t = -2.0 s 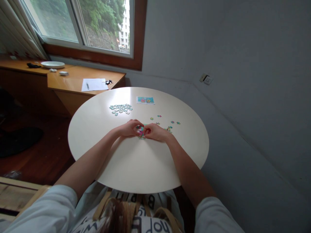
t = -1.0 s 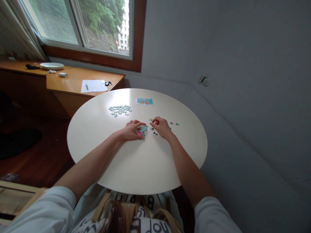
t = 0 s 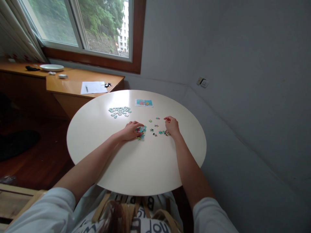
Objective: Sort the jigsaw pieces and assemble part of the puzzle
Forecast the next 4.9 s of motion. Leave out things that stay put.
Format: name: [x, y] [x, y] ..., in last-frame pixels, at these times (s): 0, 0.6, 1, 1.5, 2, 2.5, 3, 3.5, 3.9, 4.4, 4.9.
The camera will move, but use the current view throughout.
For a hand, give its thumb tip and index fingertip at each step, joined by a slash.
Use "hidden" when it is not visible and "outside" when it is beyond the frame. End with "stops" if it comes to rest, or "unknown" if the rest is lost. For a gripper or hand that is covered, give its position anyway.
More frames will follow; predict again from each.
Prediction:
right hand: [167, 121]/[163, 120] [166, 126]/[165, 126] [163, 135]/[163, 131] [164, 134]/[164, 132] [164, 132]/[162, 130] stops

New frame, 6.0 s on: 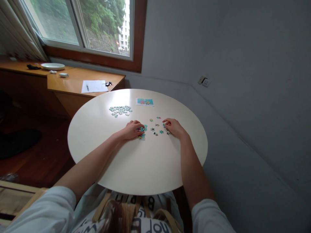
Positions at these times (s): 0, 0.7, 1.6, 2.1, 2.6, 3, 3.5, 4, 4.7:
small teal jigsaw piece: [164, 125] [162, 123] [157, 124] [156, 124] [156, 124] [150, 127] [145, 131] [146, 133] [146, 134]
right hand: [166, 126]/[162, 124] [163, 124]/[159, 122] [157, 124]/[154, 123] [157, 124]/[154, 123] [157, 125]/[154, 124] [150, 127]/[148, 127] [146, 131]/[144, 131] stops

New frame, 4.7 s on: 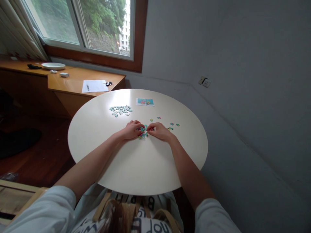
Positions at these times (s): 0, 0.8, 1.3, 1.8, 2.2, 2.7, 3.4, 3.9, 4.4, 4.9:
right hand: [148, 132]/[146, 133] [148, 136]/[145, 134] [147, 136]/[145, 134] [147, 136]/[145, 134] [147, 136]/[146, 135] [151, 132]/[146, 135] [152, 128]/[148, 129] [155, 127]/[150, 128] [158, 124]/[154, 125] [156, 127]/[153, 126]

